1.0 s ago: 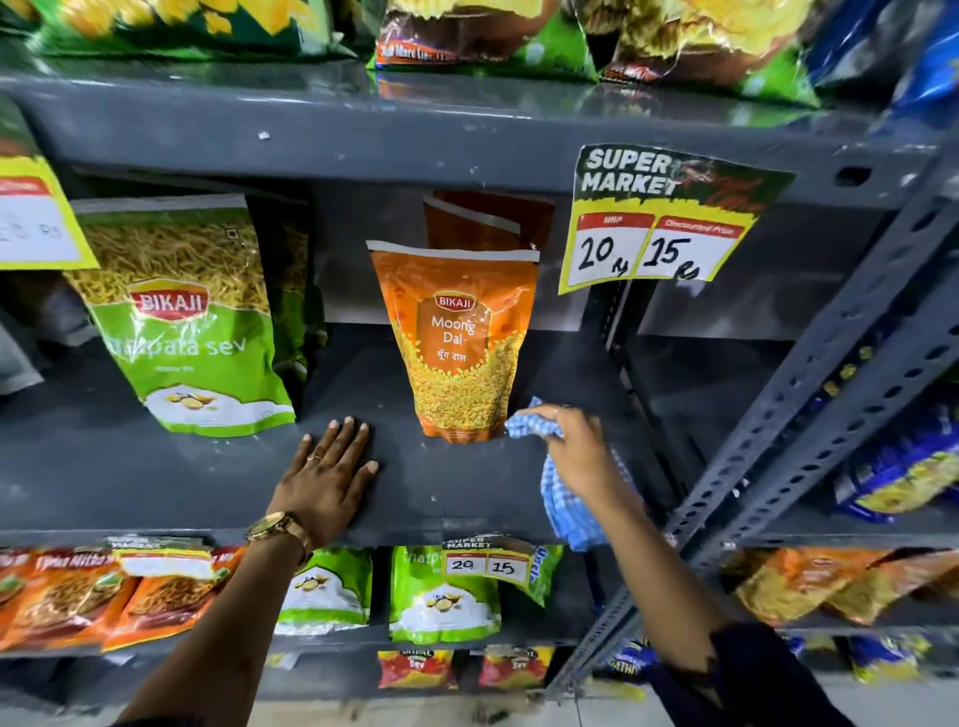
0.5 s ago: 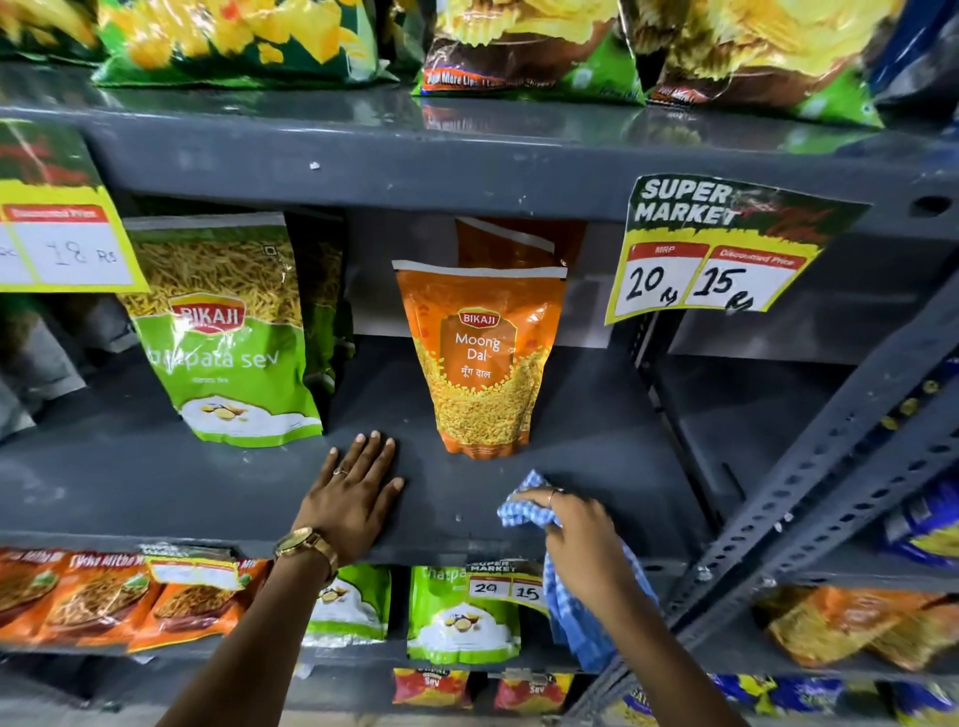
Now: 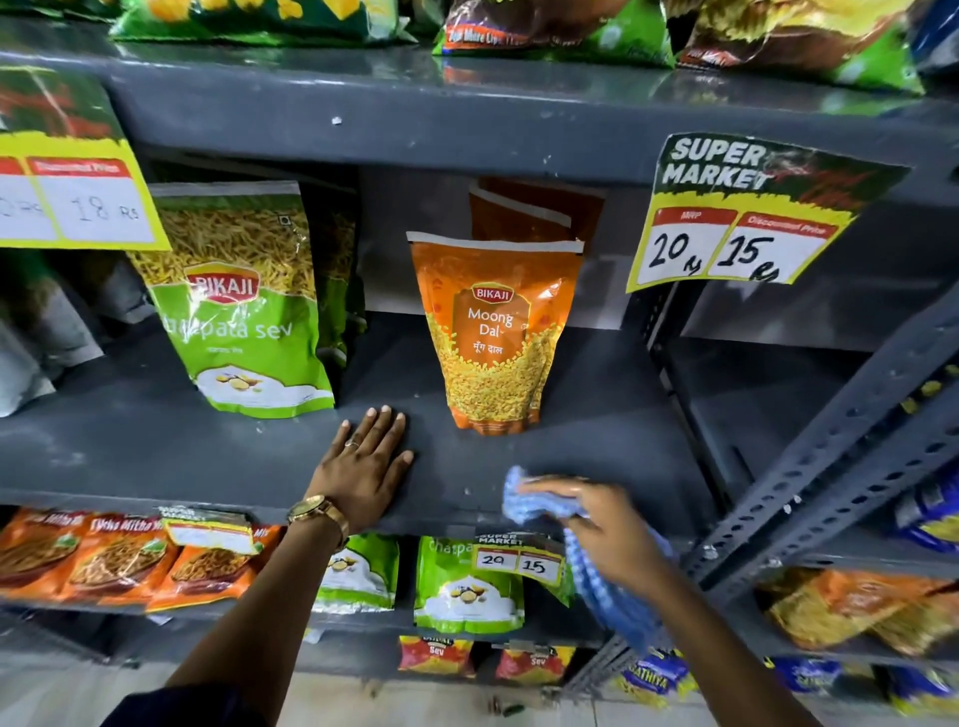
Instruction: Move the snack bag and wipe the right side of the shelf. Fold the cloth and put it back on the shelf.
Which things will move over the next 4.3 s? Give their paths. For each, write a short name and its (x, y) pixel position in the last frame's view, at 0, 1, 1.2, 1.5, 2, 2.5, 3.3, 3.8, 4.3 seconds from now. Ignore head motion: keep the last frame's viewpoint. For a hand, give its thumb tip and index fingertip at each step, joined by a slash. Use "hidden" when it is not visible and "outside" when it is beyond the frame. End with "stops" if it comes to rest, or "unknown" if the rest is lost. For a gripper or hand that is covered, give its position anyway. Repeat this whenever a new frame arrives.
blue checkered cloth: (584, 552) (473, 599) (578, 565) (448, 529) (371, 494) (206, 588) (44, 654) outside outside
left hand: (405, 456)/(395, 411) (381, 439)/(391, 413) (373, 433)/(394, 421) (301, 479)/(328, 472) (139, 432)/(152, 415) (130, 487)/(172, 470) (56, 503)/outside outside outside
right hand: (564, 513)/(515, 492) (478, 571)/(451, 524) (597, 538)/(581, 489) (396, 540)/(373, 491) (324, 488)/(312, 448) (177, 525)/(169, 521) outside/(112, 672) outside outside

